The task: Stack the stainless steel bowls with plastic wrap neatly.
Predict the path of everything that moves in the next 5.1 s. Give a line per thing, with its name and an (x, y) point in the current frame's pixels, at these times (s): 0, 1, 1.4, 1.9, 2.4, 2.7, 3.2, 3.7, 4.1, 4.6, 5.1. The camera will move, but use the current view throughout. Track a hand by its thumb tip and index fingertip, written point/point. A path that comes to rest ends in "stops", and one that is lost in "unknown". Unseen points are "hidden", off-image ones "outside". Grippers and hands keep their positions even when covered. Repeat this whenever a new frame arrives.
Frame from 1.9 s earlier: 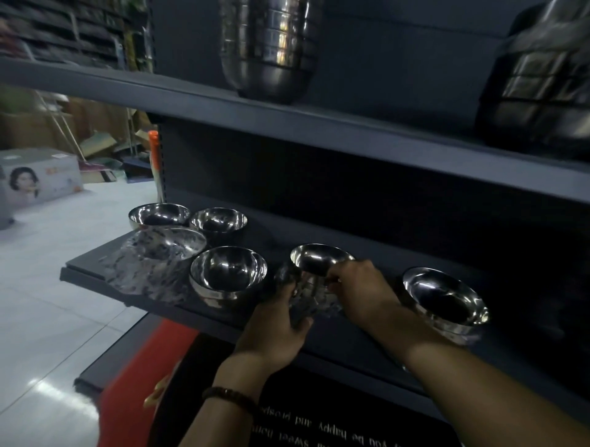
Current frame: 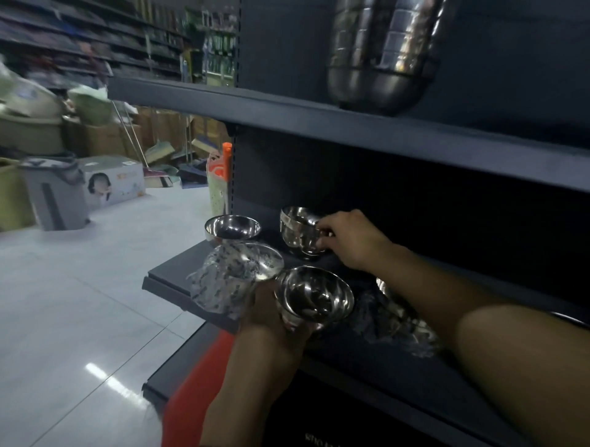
small steel bowl with label: (303, 231) (319, 287) (329, 279) (321, 282) stops
steel bowl with label: (313, 300) (310, 314) (321, 308) stops
shiny steel bowl: (232, 229) (232, 229) (232, 229) (232, 229) (232, 229) (232, 229) (254, 207) (253, 246) stops
steel bowl in printed plastic wrap: (236, 275) (236, 275) (236, 275) (246, 270) (250, 271) (251, 268) (256, 267) (247, 278) stops
left hand: (331, 329)/(312, 285) (318, 344)/(295, 297) (327, 345)/(314, 302) (272, 292)/(244, 259) (268, 287)/(236, 259) (258, 283)/(239, 260) (265, 276)/(245, 251) (259, 274)/(265, 251) (262, 282)/(262, 259) (269, 288)/(259, 257) (267, 290)/(260, 261)
right hand: (316, 243)/(317, 242) (333, 319)/(327, 315) (348, 310)/(339, 308) (302, 259)/(305, 260) (264, 237)/(251, 230) (257, 237)/(252, 238) (279, 215)/(277, 218) (282, 255)/(280, 255) (282, 259)/(279, 261) (279, 255)/(275, 258) (275, 261)/(274, 265)

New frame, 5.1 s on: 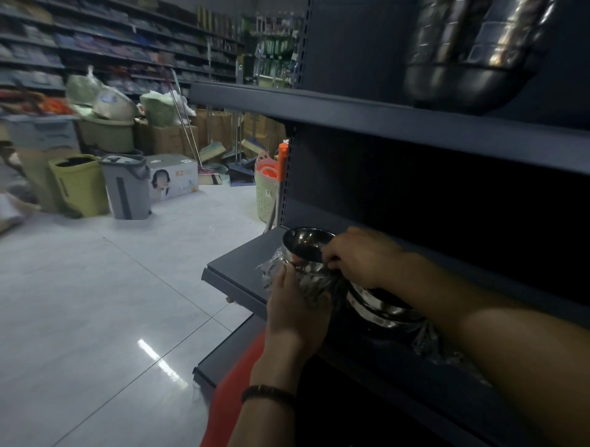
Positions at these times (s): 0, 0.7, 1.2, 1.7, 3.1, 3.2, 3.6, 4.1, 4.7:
small steel bowl with label: (382, 295) (376, 283) (382, 282) (386, 284) (391, 284) (392, 284) (386, 294) (382, 293) (386, 298)
steel bowl with label: (382, 319) (377, 318) (376, 316) (379, 318) (375, 316) (375, 316) (370, 330) (365, 330) (379, 334)
shiny steel bowl: (310, 248) (316, 253) (316, 253) (316, 253) (317, 251) (315, 250) (312, 258) stops
steel bowl in printed plastic wrap: (302, 279) (304, 285) (304, 285) (304, 285) (313, 290) (312, 289) (306, 299) (307, 300) (294, 297)
steel bowl with loose plastic wrap: (442, 343) (442, 343) (442, 343) (442, 343) (442, 343) (442, 343) (442, 343) (442, 343) (489, 330)
left hand: (324, 292)/(317, 261) (413, 353)/(361, 295) (412, 336)/(358, 287) (412, 335)/(355, 287) (305, 276)/(318, 265) (304, 278)/(319, 262) (303, 284)/(320, 270) (309, 289)/(320, 270) (414, 377)/(429, 320)
right hand: (331, 263)/(329, 266) (379, 312)/(377, 307) (396, 317)/(393, 318) (406, 310)/(404, 312) (398, 331)/(393, 308) (403, 335)/(393, 307) (407, 354)/(390, 320) (393, 363)/(383, 327) (502, 395)/(494, 330)

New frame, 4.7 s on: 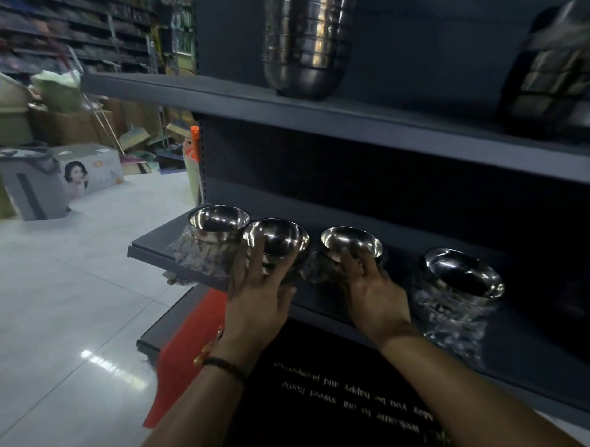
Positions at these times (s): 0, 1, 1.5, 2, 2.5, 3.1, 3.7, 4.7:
steel bowl with loose plastic wrap: (350, 253) (345, 266) (344, 271) stops
short stack of steel bowls with wrap underneath: (459, 290) (459, 290) (459, 290) (459, 290) (459, 290) (462, 291) (467, 292) (424, 295)
left hand: (291, 287)/(294, 246) (281, 291)/(292, 247) (275, 295)/(294, 247) (331, 306)/(343, 260) (377, 333)/(390, 281) (406, 333)/(401, 277) (399, 324)/(393, 267) (392, 330)/(381, 273)
right hand: (352, 290)/(346, 249) (347, 311)/(338, 272) (349, 316)/(338, 278) (368, 327)/(369, 282) (473, 336)/(494, 297) (446, 327)/(485, 290) (465, 322)/(480, 292) (419, 344)/(447, 296)

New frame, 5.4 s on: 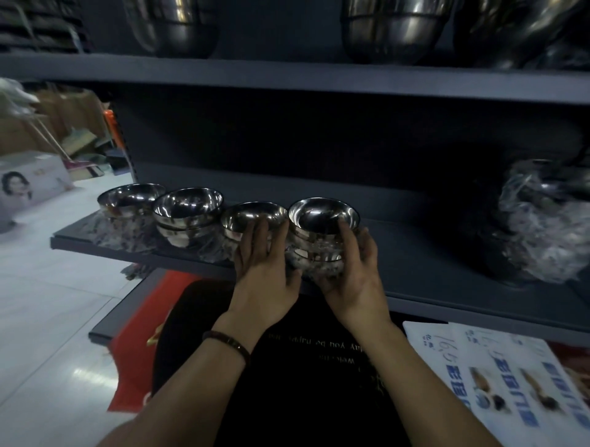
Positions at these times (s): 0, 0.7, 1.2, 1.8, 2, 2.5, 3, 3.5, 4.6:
short stack of steel bowls with wrap underneath: (322, 232) (310, 228) stops
tall stack of plastic-wrapped bowls: (542, 223) (542, 223) (553, 221) (537, 220) (523, 219) (474, 221) (437, 224) (431, 224) (421, 227)
left hand: (298, 269)/(282, 217) (512, 261)/(541, 209) (549, 230)/(570, 185) (514, 220)/(537, 201) (490, 226)/(522, 206) (454, 232)/(481, 210) (419, 232)/(439, 207) (386, 230)/(439, 195) (358, 251)/(413, 192)
right hand: (318, 274)/(344, 219) (554, 297)/outside (566, 268)/outside (532, 260)/(579, 237) (515, 265)/(563, 239) (469, 274)/(507, 241) (441, 285)/(471, 245) (433, 281)/(463, 239) (397, 310)/(461, 255)

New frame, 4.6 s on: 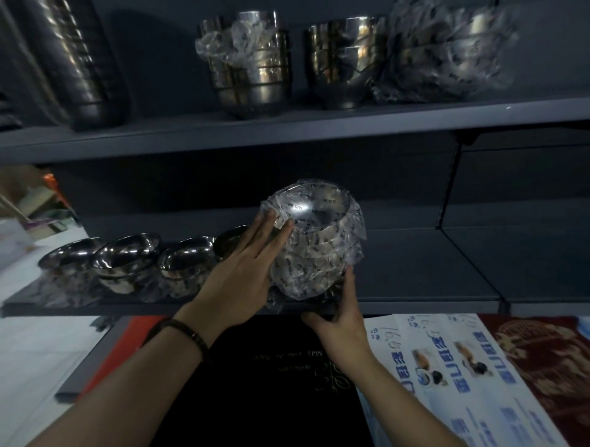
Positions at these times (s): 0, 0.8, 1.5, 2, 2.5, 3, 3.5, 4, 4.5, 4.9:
short stack of bare steel bowls: (346, 62) (346, 62) (346, 62) (346, 62) (347, 48) (340, 101) (341, 104) (336, 105) (334, 101) (337, 61)
short stack of plastic-wrapped bowls: (448, 52) (448, 52) (448, 52) (448, 52) (439, 50) (436, 104) (439, 111) (438, 119) (435, 111) (436, 94)
left hand: (263, 270)/(287, 216) (268, 270)/(289, 215) (291, 219)/(300, 214) outside outside (335, 32)/(339, 27) (329, 52)/(335, 37) (325, 57)/(337, 42) (329, 66)/(340, 46) outside
right hand: (299, 314)/(350, 257) (306, 315)/(345, 252) (337, 264)/(330, 229) outside outside (466, 40)/(451, 30) (492, 59)/(457, 51) (479, 82)/(449, 64) (481, 75)/(450, 55) (472, 51)/(450, 24)

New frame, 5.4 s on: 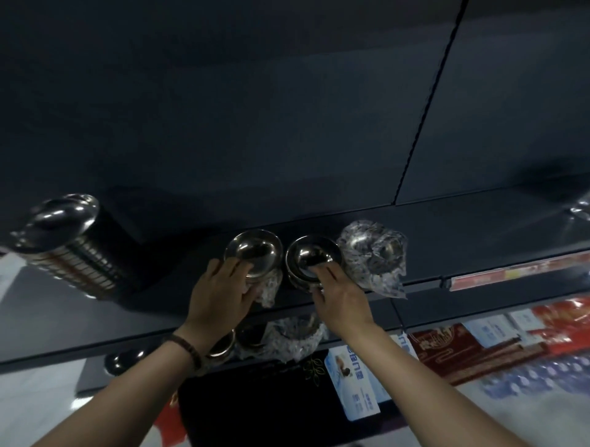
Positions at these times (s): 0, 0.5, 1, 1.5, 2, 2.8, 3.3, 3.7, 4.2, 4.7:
partly wrapped stack of steel bowls: (254, 261) (254, 261) (255, 269) (255, 272) stops
tall stack of bare steel bowls: (83, 249) (83, 249) (83, 249) (83, 249) (83, 249) (83, 249) (95, 246) (139, 254) (186, 263) (181, 264)
left hand: (256, 287)/(248, 269) (249, 294)/(251, 283) (259, 297)/(257, 294) (265, 300)/(260, 299) (203, 285)/(203, 279) (3, 253)/(53, 277) (20, 238)/(86, 262) (75, 244)/(122, 269) (122, 253)/(166, 273) (121, 261)/(159, 284)
right hand: (314, 288)/(312, 270) (319, 291)/(307, 272) (330, 297)/(314, 281) (328, 296)/(312, 277) (284, 278)/(284, 264) (100, 247)/(111, 267) (86, 240)/(110, 258) (140, 252)/(144, 270) (201, 266)/(185, 277) (201, 275)/(193, 286)

